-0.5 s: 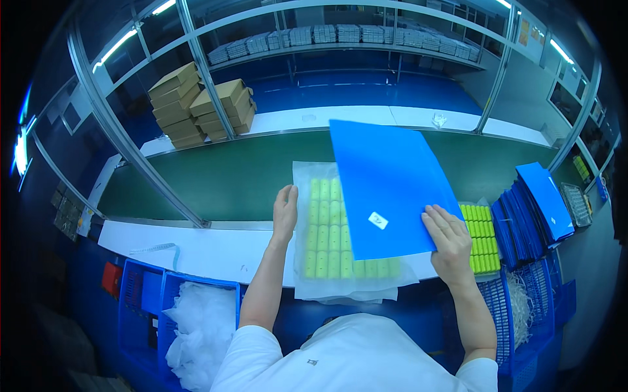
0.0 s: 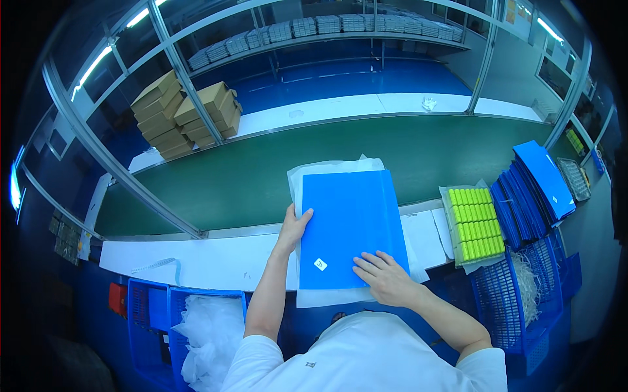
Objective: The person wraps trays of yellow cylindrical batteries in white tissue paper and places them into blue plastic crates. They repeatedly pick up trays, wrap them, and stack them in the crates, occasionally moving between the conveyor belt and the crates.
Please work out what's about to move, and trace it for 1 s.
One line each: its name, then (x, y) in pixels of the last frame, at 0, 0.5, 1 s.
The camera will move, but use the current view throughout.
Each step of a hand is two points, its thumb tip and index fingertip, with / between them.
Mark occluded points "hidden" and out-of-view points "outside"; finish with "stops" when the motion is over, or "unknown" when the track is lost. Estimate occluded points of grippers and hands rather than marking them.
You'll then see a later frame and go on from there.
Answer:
right hand: (371, 286)/(358, 269) (363, 246)/(368, 220) (383, 218)/(382, 205)

